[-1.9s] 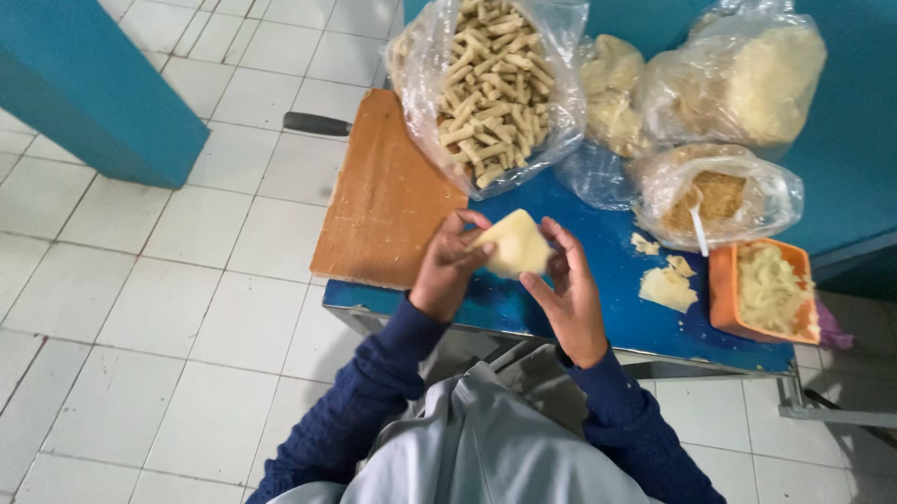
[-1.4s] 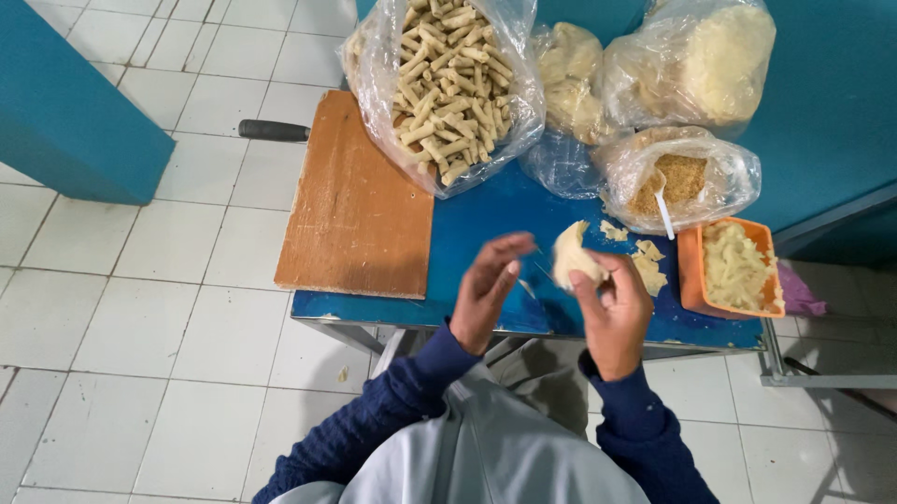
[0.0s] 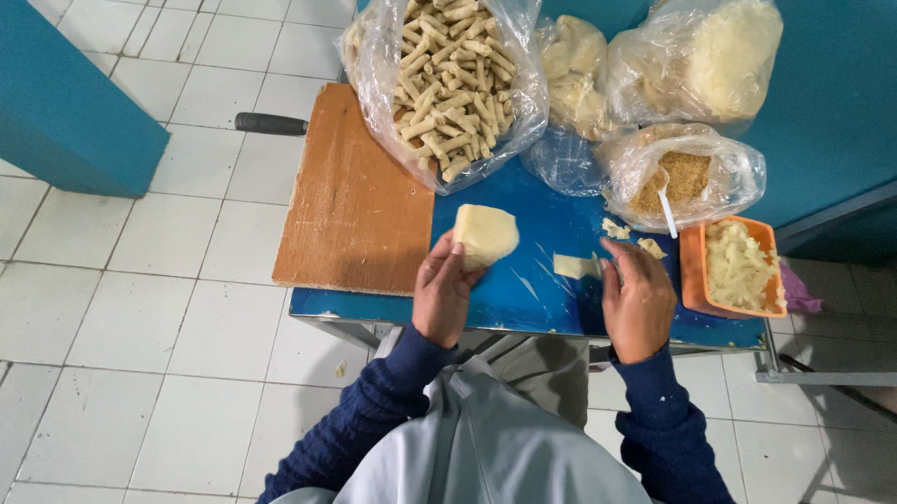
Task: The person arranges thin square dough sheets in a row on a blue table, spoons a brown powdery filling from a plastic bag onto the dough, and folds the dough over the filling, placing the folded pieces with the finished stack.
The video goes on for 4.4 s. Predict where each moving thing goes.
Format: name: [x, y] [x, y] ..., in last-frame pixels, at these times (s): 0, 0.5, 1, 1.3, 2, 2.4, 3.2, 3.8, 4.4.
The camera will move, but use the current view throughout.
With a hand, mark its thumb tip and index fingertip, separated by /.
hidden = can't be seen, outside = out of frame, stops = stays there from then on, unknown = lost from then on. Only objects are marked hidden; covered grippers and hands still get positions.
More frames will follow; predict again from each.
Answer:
stack of thin dough sheets: [485, 235] [444, 232] [460, 241] [474, 249] [515, 239] [514, 250] [514, 258] [486, 246] [510, 254]
torn thin dough sheet: [575, 266] [571, 260] [558, 256] [553, 258] [490, 290] stops
thin square dough sheet: hidden hidden hidden hidden hidden hidden hidden [563, 211] [535, 221]
left hand: [456, 245]/[472, 226] [415, 244]/[429, 220] [431, 249]/[445, 229] [447, 256]/[460, 239] [492, 250]/[489, 221] [497, 254]/[506, 245] [507, 263]/[504, 263] [462, 250]/[468, 244] [497, 252]/[504, 253]
right hand: [603, 262]/[604, 241] [585, 257]/[587, 253] [580, 255]/[583, 240] [566, 258]/[571, 228] [538, 247]/[539, 241] [540, 253]/[538, 240] [525, 266]/[532, 260] [573, 221]/[572, 217] [525, 260]/[528, 253]

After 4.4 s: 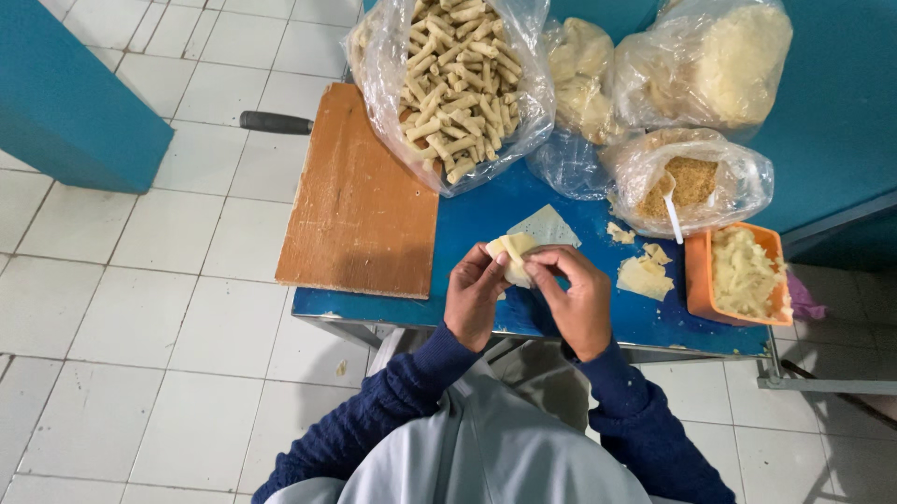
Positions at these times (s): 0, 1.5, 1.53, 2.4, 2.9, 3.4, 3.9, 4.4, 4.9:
stack of thin dough sheets: [513, 256] [502, 260] [499, 259] [497, 257] [501, 261] [486, 255] [511, 254] [499, 260] [493, 254]
thin square dough sheet: hidden [549, 252] [550, 250] [544, 234] hidden hidden hidden hidden hidden
thin square dough sheet: hidden hidden hidden hidden hidden hidden hidden [562, 249] [544, 243]
left hand: [500, 255]/[507, 255] [493, 259]/[500, 250] [490, 258]/[496, 249] [491, 256]/[492, 249] [489, 256]/[490, 254] [477, 253]/[479, 248] [499, 258]/[504, 261] [476, 250]/[484, 254] [477, 250]/[485, 255]
right hand: [529, 263]/[531, 256] [566, 261]/[557, 256] [575, 256]/[567, 251] [537, 256]/[536, 244] [579, 246]/[581, 241] [548, 259]/[546, 253] [518, 274]/[530, 257] [585, 242]/[586, 241] [544, 269]/[545, 261]

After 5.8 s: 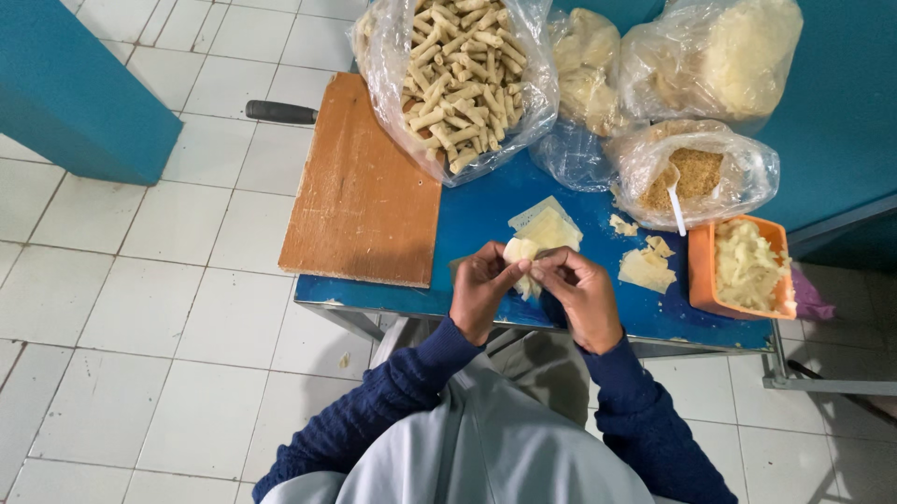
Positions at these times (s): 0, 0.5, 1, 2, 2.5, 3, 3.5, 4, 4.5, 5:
stack of thin dough sheets: [523, 262] [512, 261] [529, 265] [513, 278] [498, 278] [530, 308] [522, 305] [519, 298] [489, 289] [514, 298]
thin square dough sheet: hidden [574, 244] [547, 237] [547, 237] [547, 237] [547, 237] [547, 237] [547, 237] hidden hidden
thin square dough sheet: hidden hidden hidden [554, 269] [591, 259] [553, 270] [557, 280] [572, 272] [547, 249] hidden
left hand: [526, 263]/[522, 261] [499, 253]/[496, 251] [539, 269]/[526, 257] [509, 253]/[515, 251] [498, 261]/[506, 254] [545, 284]/[536, 276] [530, 289]/[535, 265] [518, 274]/[518, 270] [486, 261]/[486, 259] [516, 278]/[520, 260]
right hand: [533, 271]/[536, 269] [603, 248]/[599, 247] [545, 272]/[545, 268] [576, 266]/[566, 258] [617, 250]/[605, 240] [578, 271]/[576, 268] [589, 269]/[583, 266] [602, 263]/[594, 259] [555, 271]/[549, 262] [535, 281]/[533, 254]

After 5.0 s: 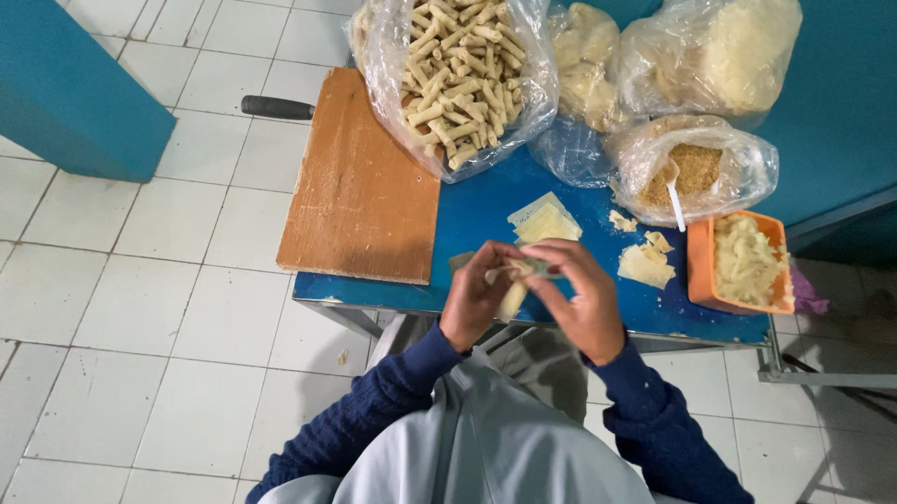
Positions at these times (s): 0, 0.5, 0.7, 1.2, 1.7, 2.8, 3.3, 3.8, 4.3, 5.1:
stack of thin dough sheets: [513, 294] [527, 299] [526, 286] [525, 267] [526, 278] [489, 265] [528, 277] [503, 271] [501, 280] [525, 265]
small dough scrap: [533, 266] [551, 264] [637, 260] stops
thin square dough sheet: hidden hidden hidden hidden hidden hidden hidden [592, 259] [540, 265] hidden
left hand: [515, 274]/[518, 257] [529, 290]/[515, 237] [517, 276]/[502, 224] [526, 283]/[500, 218] [524, 280]/[491, 211] [489, 267]/[467, 220] [516, 273]/[507, 225] [483, 272]/[490, 248] [495, 271]/[482, 257] [514, 274]/[506, 234]
right hand: [534, 277]/[533, 250] [563, 269]/[563, 261] [660, 259]/[651, 234] [534, 284]/[544, 262] [542, 279]/[545, 273] [540, 275]/[537, 268] [532, 289]/[543, 267] [612, 264]/[607, 257] [542, 289]/[535, 274] [537, 300]/[555, 275]

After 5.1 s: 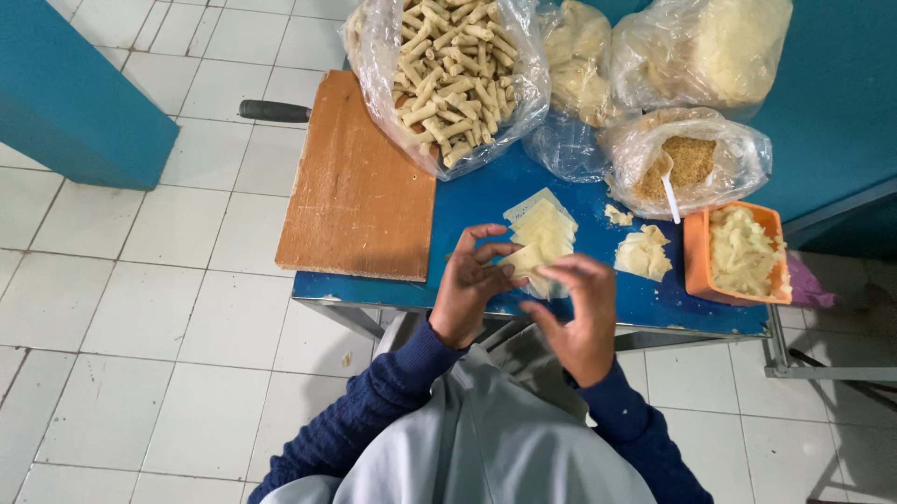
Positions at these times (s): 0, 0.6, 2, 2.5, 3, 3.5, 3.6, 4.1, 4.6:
stack of thin dough sheets: [523, 262] [513, 262] [501, 261] [537, 274] [536, 292] hidden hidden hidden hidden
torn thin dough sheet: hidden [459, 266] [459, 266] [459, 266] [459, 266] [482, 270] [482, 271] [528, 282] [553, 279]
thin square dough sheet: hidden [554, 262] [536, 294] [536, 294] hidden hidden hidden hidden hidden
left hand: [512, 271]/[503, 231] [533, 278]/[517, 232] [489, 262]/[484, 226] [516, 273]/[513, 254] [520, 296]/[521, 259] [466, 264]/[465, 248] [467, 261]/[465, 252] [516, 282]/[509, 264] [539, 288]/[523, 269]
right hand: [534, 296]/[552, 270] [570, 279]/[565, 269] [544, 281]/[539, 257] [562, 264]/[562, 264] [549, 283]/[562, 270] [549, 289]/[565, 271] [558, 285]/[567, 266] [526, 296]/[528, 269] [542, 282]/[574, 256]

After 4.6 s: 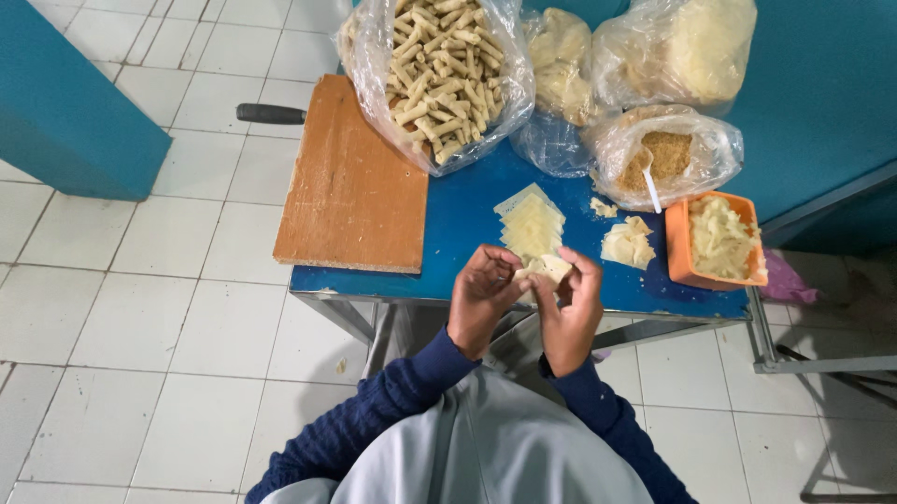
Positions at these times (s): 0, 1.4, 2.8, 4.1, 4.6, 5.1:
left hand: [530, 282]/[515, 264] [518, 289]/[518, 262] [513, 316]/[528, 285] [523, 315]/[523, 271] [527, 311]/[525, 273] [535, 314]/[522, 283]
right hand: [534, 277]/[564, 250] [541, 295]/[560, 252] [682, 299]/[724, 252] [579, 285]/[545, 254] [584, 284]/[533, 258] [589, 255]/[540, 225]

